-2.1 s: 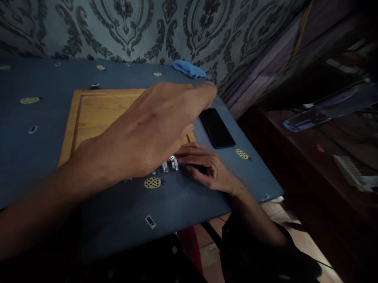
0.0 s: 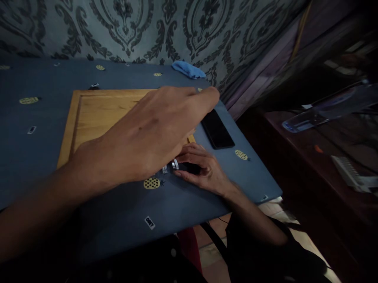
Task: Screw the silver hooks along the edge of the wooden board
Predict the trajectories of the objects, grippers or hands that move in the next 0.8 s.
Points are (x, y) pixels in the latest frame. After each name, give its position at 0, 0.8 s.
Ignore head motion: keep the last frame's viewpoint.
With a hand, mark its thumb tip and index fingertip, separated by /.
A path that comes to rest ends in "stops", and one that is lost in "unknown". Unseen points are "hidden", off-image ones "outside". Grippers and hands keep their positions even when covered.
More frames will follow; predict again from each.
left hand: (184, 125)/(193, 129) (78, 81)/(70, 55)
right hand: (172, 172)/(172, 164) (195, 148)/(190, 159)

